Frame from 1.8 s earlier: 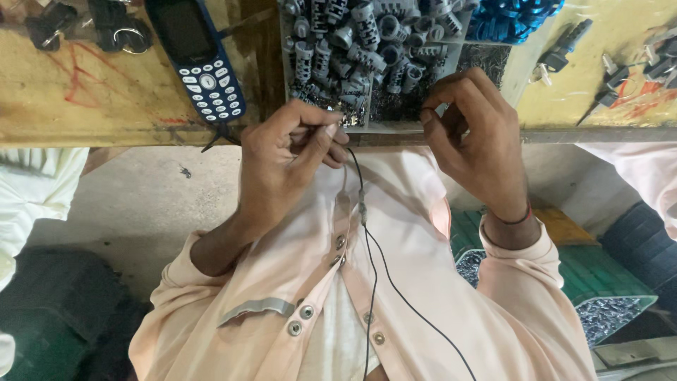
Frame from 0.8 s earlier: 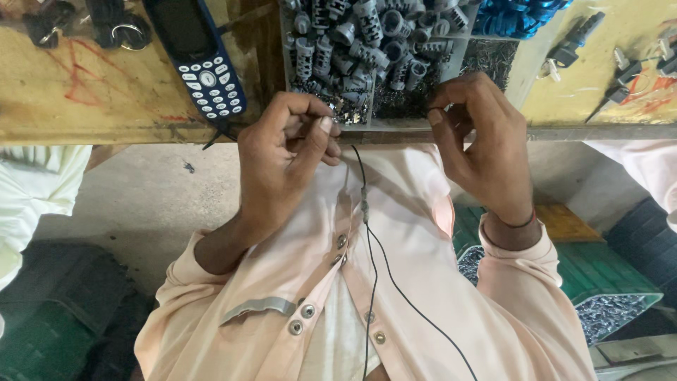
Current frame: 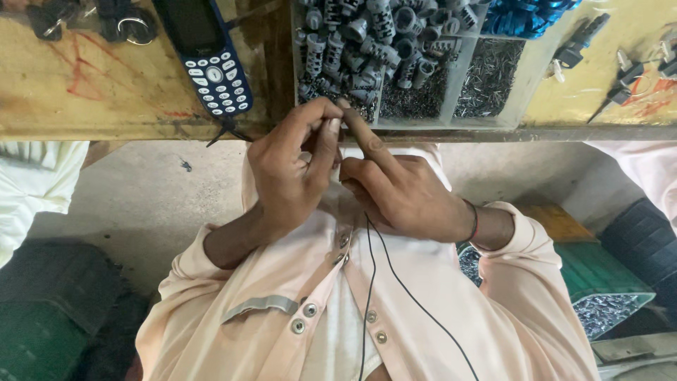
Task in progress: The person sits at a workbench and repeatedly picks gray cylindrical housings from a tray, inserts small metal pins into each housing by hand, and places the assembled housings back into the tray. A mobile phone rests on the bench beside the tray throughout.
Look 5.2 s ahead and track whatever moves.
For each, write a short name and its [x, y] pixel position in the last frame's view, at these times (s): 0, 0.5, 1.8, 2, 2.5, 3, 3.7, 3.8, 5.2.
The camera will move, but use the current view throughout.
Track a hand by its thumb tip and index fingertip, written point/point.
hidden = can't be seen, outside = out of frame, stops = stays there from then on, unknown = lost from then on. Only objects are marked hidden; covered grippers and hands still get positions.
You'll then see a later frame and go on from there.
small shiny metal lock part: [341, 114] [340, 107] [355, 122] [353, 119] [347, 116] [344, 112] [349, 117] [349, 116] hidden
tiny dark metal pin: [343, 181] [350, 178] [385, 168] [383, 171] [377, 166] [379, 158] [376, 157] [376, 157] [372, 170]
left hand: [334, 122]/[334, 108] [334, 119]/[338, 110] [347, 128]/[343, 111] [343, 127]/[345, 108] [340, 123]/[340, 103] [334, 119]/[330, 103] [339, 120]/[345, 102] [337, 119]/[342, 102] [333, 123]/[339, 106]
right hand: [357, 180]/[357, 169] [359, 175]/[360, 161] [395, 163]/[390, 153] [393, 168]/[387, 156] [386, 163]/[380, 153] [386, 152]/[385, 145] [382, 154]/[382, 147] [381, 153]/[382, 146] [377, 167]/[376, 158]

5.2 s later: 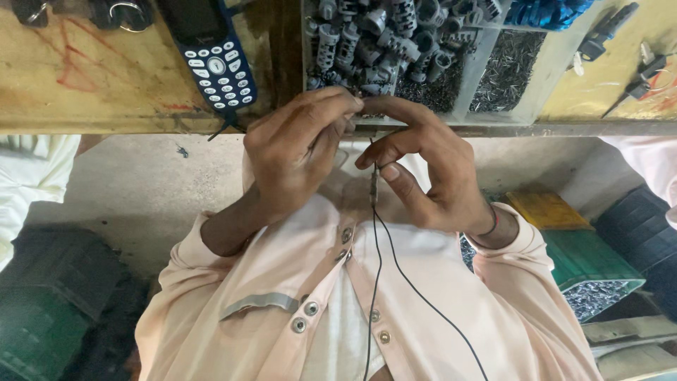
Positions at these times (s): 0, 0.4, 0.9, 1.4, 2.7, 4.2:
tiny dark metal pin: [381, 166] [394, 174] [475, 146] [475, 145] [612, 120] [441, 122]
left hand: [339, 116]/[348, 99] [342, 125]/[355, 100] [323, 120]/[340, 89] [340, 131]/[332, 120] [317, 118]/[324, 108] [369, 136]/[376, 119]
right hand: [386, 164]/[386, 154] [398, 170]/[400, 159] [485, 142]/[487, 134] [486, 142]/[485, 135] [615, 123]/[603, 122] [446, 123]/[440, 120]

